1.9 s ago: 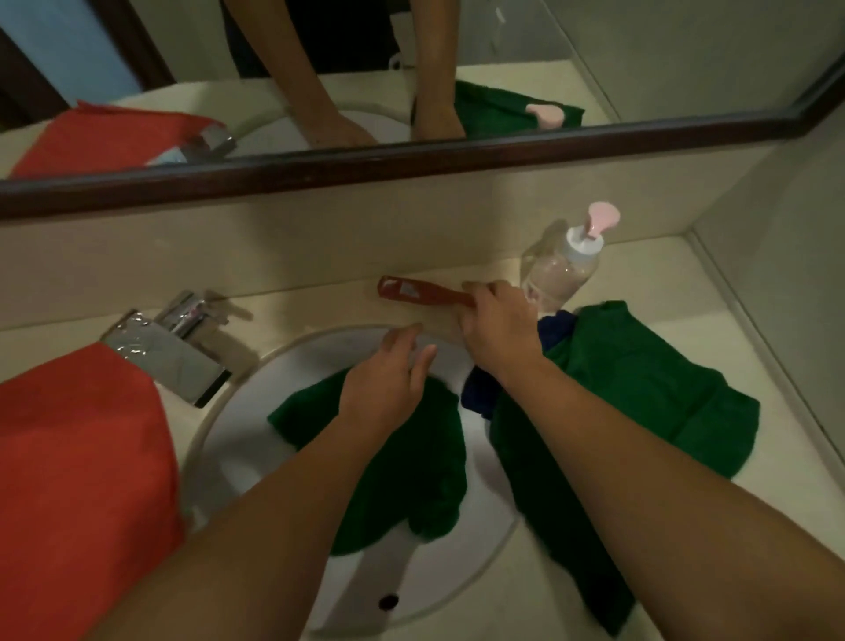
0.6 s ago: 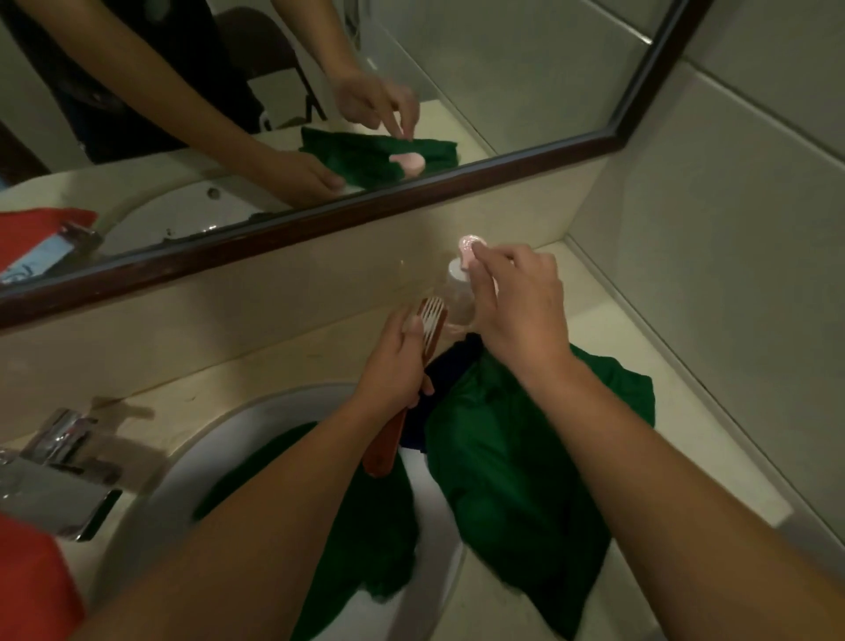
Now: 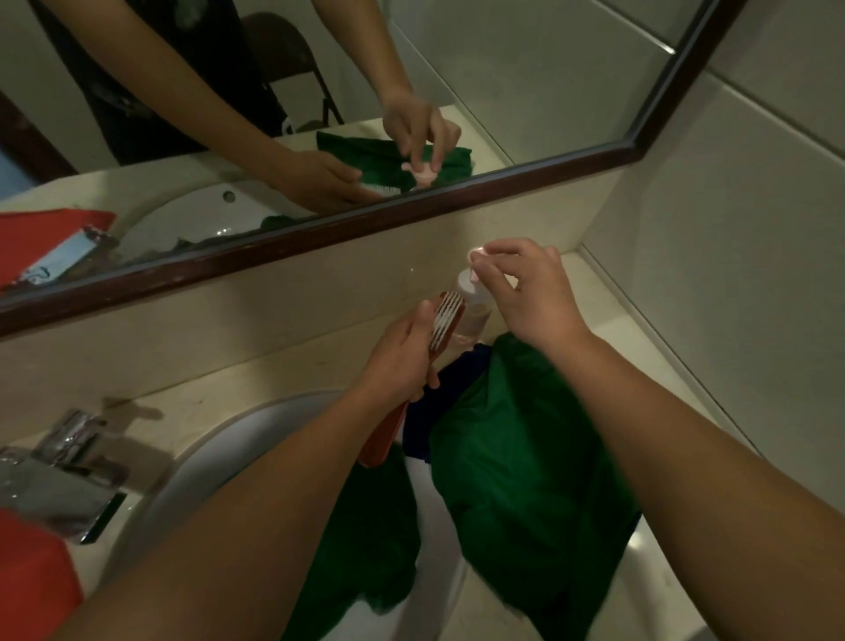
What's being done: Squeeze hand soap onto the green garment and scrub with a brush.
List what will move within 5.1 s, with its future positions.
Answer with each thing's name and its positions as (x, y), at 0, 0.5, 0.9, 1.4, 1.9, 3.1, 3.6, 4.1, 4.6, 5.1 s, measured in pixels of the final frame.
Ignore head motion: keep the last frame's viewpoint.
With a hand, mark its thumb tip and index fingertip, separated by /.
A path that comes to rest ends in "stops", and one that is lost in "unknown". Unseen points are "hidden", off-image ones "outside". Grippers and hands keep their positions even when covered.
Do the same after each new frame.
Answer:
red scrub brush: (415, 377) (421, 373) (429, 366) (429, 367) (383, 413) (320, 521) (328, 510) (389, 480) (374, 485) (308, 508)
left hand: (428, 299)/(448, 307) (433, 294)/(457, 293) (449, 297)/(461, 287) (456, 302)/(457, 283) (411, 344)/(399, 315) (283, 511)/(269, 474) (267, 524)/(245, 487) stops
right hand: (479, 262)/(474, 258) (473, 266)/(473, 255) (471, 266)/(470, 257) (471, 267)/(471, 258) (452, 297)/(453, 272) (306, 519)/(302, 491) (321, 501)/(303, 471) (378, 476)/(373, 449) (347, 485)/(342, 456) (294, 512)/(287, 492)

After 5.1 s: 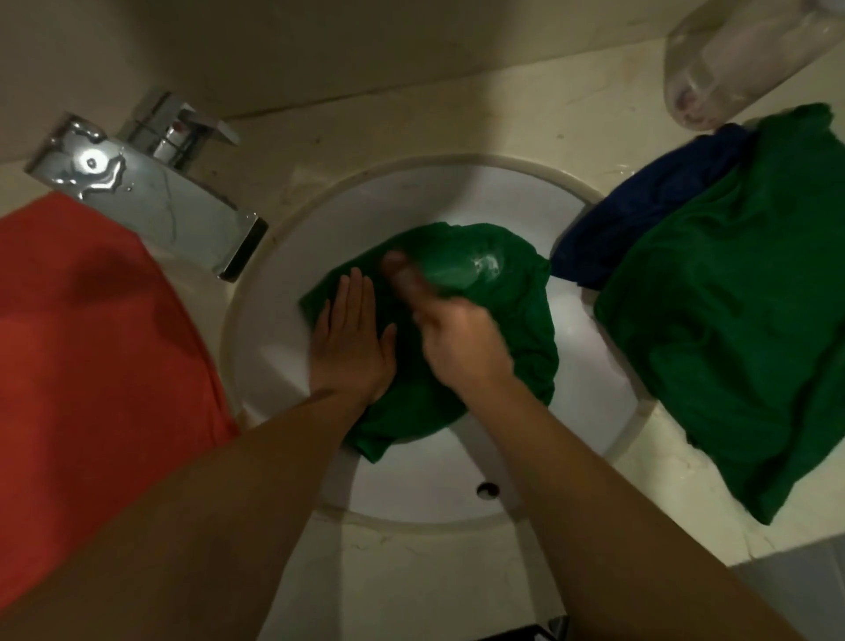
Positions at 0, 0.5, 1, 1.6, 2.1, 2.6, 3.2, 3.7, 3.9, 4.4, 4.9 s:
red scrub brush: (436, 311) (442, 335) (511, 334) (484, 334) (444, 344) (494, 332) (545, 293) (522, 288) (447, 318) (548, 355) (555, 345)
right hand: (422, 312)/(410, 288) (447, 326)/(434, 293) (498, 332)/(488, 315) (468, 333)/(462, 321) (445, 342)/(433, 320) (485, 326)/(476, 292) (538, 290)/(536, 254) (494, 292)/(486, 251) (454, 312)/(436, 271) (530, 345)/(517, 323) (539, 344)/(535, 330)

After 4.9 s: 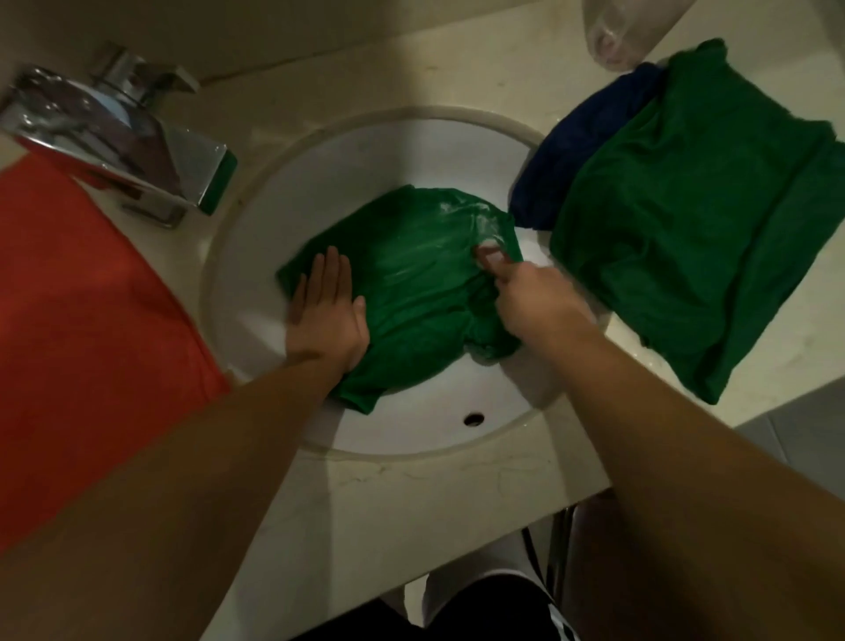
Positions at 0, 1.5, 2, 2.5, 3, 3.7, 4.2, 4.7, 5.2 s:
red scrub brush: (519, 283) (492, 284) (504, 275) (512, 279) (525, 263) (526, 279) (486, 295) (430, 299) (499, 274)
wet green garment: (405, 291) (405, 291) (405, 291) (405, 291) (405, 291) (409, 263) (402, 265) stops
left hand: (354, 295)/(332, 255) (374, 293)/(354, 259) (356, 295)/(328, 261) (356, 296)/(328, 260) (357, 296)/(329, 261) (385, 280)/(357, 254) (402, 326)/(379, 282) (356, 304)/(332, 267) (353, 298)/(336, 263)
right hand: (505, 283)/(499, 273) (478, 297)/(460, 260) (486, 271)/(481, 265) (500, 273)/(491, 258) (502, 266)/(491, 246) (515, 292)/(488, 238) (461, 305)/(448, 280) (416, 299)/(404, 285) (484, 272)/(476, 258)

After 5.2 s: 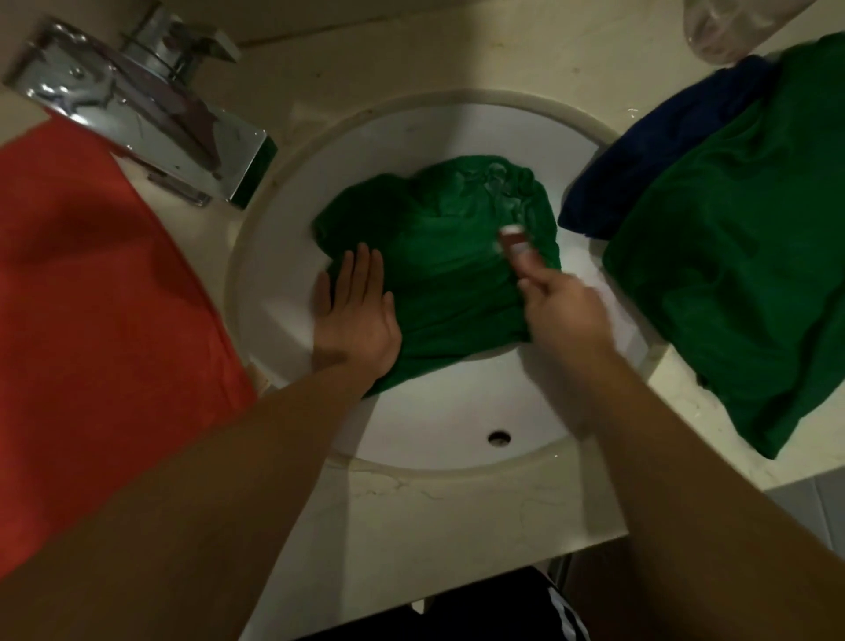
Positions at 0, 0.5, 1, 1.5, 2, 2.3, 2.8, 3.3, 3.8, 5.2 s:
red scrub brush: (543, 284) (538, 292) (471, 317) (455, 327) (488, 314) (444, 327) (477, 349) (572, 329) (518, 322) (443, 274)
right hand: (527, 281)/(519, 263) (524, 283)/(516, 271) (451, 307)/(444, 301) (442, 313)/(433, 300) (495, 291)/(489, 300) (426, 311)/(417, 301) (480, 332)/(469, 332) (551, 342)/(549, 319) (483, 315)/(474, 314) (443, 259)/(435, 243)

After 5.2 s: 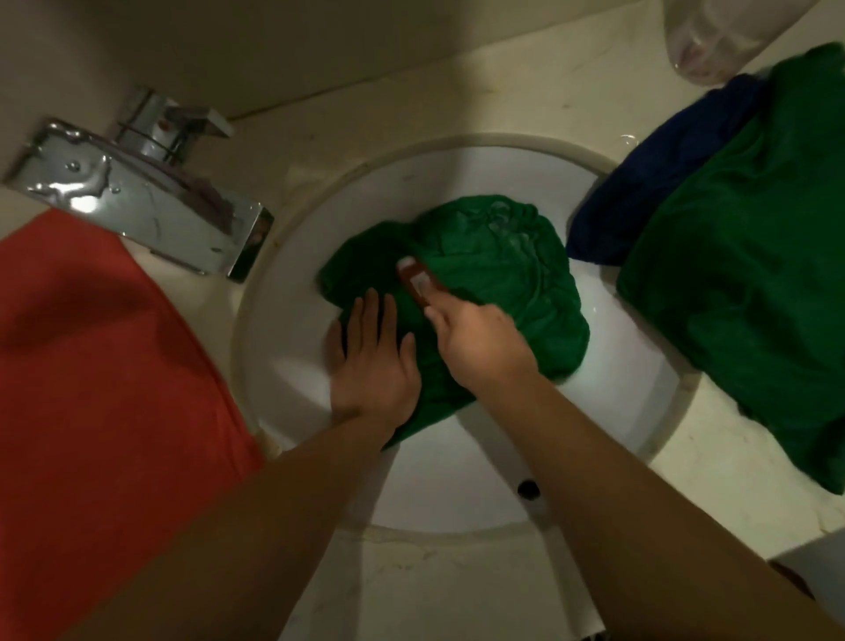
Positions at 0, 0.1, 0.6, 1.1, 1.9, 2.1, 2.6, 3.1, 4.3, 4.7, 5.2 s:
red scrub brush: (452, 315) (521, 305) (517, 358) (548, 288) (509, 302) (533, 291) (503, 296) (467, 323) (484, 304) (506, 294) (496, 314)
wet green garment: (453, 307) (453, 307) (454, 308) (452, 328) (460, 325) stops
left hand: (402, 335)/(379, 300) (402, 333)/(379, 298) (424, 362)/(392, 356) (410, 310)/(383, 275) (415, 320)/(380, 296) (420, 317)/(388, 288) (416, 313)/(390, 281) (417, 308)/(393, 280) (424, 304)/(400, 277) stops
right hand: (450, 300)/(441, 283) (502, 292)/(495, 289) (503, 349)/(484, 317) (539, 281)/(526, 260) (495, 292)/(485, 276) (518, 284)/(510, 254) (472, 287)/(463, 247) (455, 309)/(440, 261) (470, 290)/(458, 244) (488, 286)/(479, 240) (482, 302)/(469, 258)

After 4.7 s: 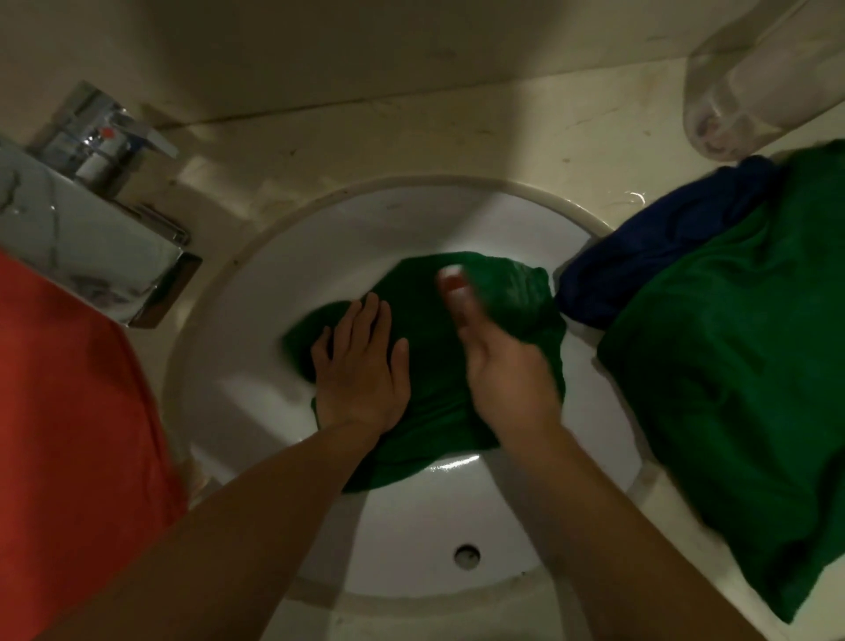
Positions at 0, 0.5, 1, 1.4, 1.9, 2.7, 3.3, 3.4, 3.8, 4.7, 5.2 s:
red scrub brush: (483, 337) (470, 357) (481, 355) (458, 356) (523, 350) (560, 123) stops
wet green garment: (428, 363) (428, 363) (428, 363) (428, 363) (428, 363) (428, 363) (434, 372) (436, 377) (458, 423) outside outside
left hand: (398, 336)/(378, 300) (399, 337)/(381, 301) (398, 335)/(382, 301) (402, 337)/(384, 306) (413, 342)/(389, 310) (424, 291)/(399, 265) (419, 305)/(390, 271) (423, 304)/(397, 278) (497, 312)/(471, 225) outside outside
right hand: (462, 331)/(459, 282) (452, 348)/(446, 300) (460, 343)/(452, 303) (440, 344)/(431, 300) (507, 339)/(520, 302) (527, 132)/(536, 87) (451, 286)/(471, 261) (453, 286)/(472, 263) (540, 322)/(589, 326) outside outside

